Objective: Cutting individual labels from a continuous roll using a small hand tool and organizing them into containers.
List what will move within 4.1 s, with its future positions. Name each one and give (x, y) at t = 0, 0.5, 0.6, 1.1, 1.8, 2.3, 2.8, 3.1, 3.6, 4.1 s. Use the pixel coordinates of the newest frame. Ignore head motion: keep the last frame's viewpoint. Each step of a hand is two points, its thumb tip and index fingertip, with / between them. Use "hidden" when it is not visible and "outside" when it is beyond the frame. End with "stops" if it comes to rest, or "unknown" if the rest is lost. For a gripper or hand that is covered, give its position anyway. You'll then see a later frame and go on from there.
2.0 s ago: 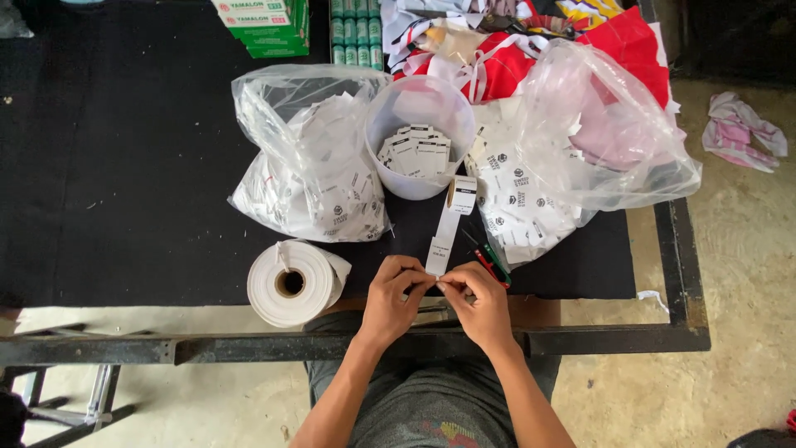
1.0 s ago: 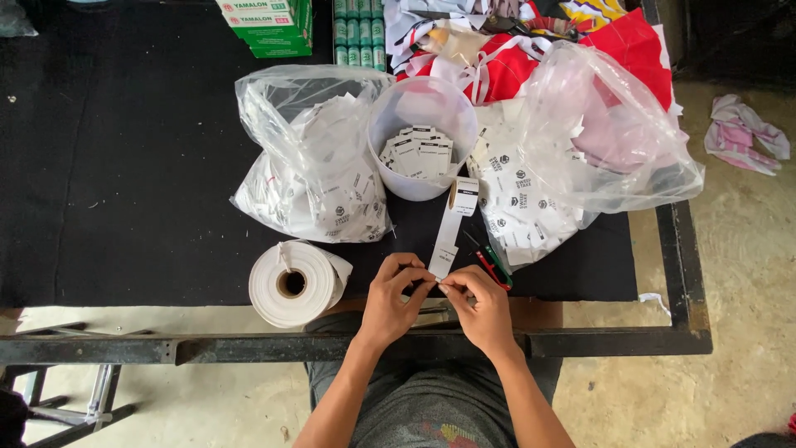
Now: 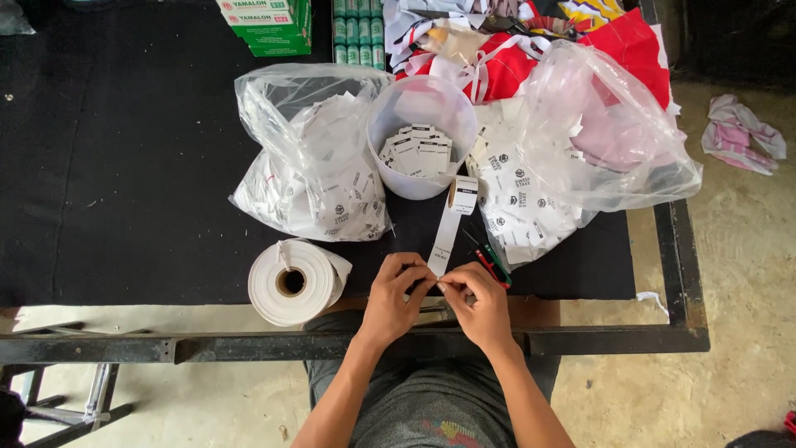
red and green thread snips: (489, 256) (489, 256) (489, 256) (489, 256) (485, 260) (469, 264) (467, 277) (460, 284) stops
left hand: (429, 277)/(434, 279) (433, 276)/(436, 268) (433, 276)/(431, 262) (431, 275)/(436, 275) (432, 280)/(437, 275) (434, 281)/(437, 276) (430, 280)/(434, 274) (434, 281)/(436, 271) (434, 281)/(437, 271) (439, 277)/(443, 269)
right hand: (442, 281)/(439, 282) (442, 279)/(438, 278) (445, 278)/(441, 278) (443, 282)/(436, 275) (484, 266)/(483, 255) (474, 277)/(478, 275) (474, 281)/(471, 278) (453, 293)/(451, 274) stops

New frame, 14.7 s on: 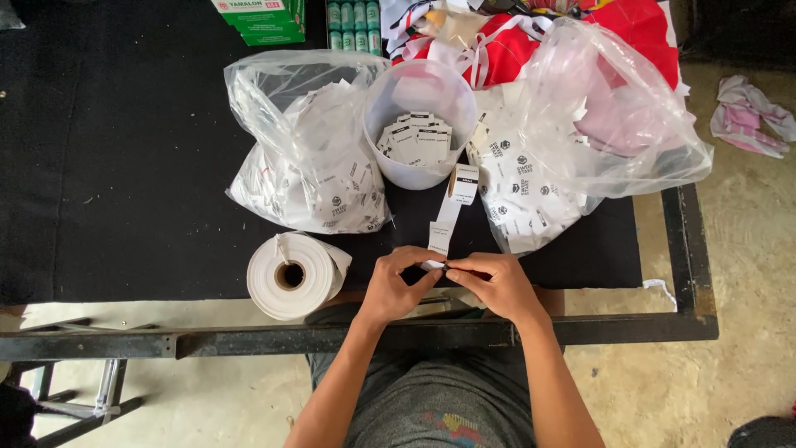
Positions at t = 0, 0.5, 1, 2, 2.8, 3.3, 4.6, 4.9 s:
left hand: (440, 269)/(446, 257) (441, 269)/(446, 257) (441, 270)/(448, 257) (441, 270)/(448, 256) (442, 272)/(449, 257) (444, 272)/(449, 259) (441, 270)/(449, 256) (423, 254)/(431, 237)

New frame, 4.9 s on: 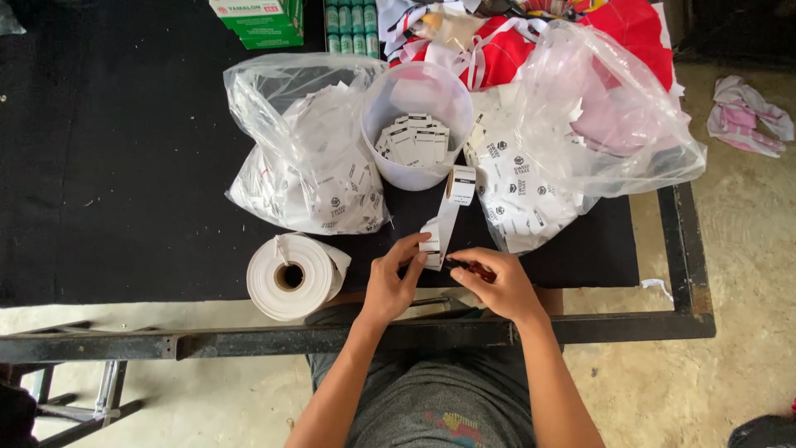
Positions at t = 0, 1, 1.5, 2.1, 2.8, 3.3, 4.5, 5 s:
red and green thread snips: (470, 268) (417, 257) (398, 245) (414, 249) (403, 244) (411, 244) (423, 269) (425, 271)
left hand: (421, 254)/(429, 237) (434, 263)/(435, 267) (414, 253)/(417, 247) (407, 251)/(424, 236) (408, 262)/(414, 244) (411, 254)/(417, 230) (436, 267)/(439, 250) (437, 271)/(437, 257)
right hand: (454, 270)/(448, 257) (439, 256)/(437, 256) (466, 256)/(466, 259) (465, 257)/(466, 261) (460, 260)/(464, 262) (477, 243)/(476, 242) (462, 256)/(456, 238) (459, 265)/(453, 244)

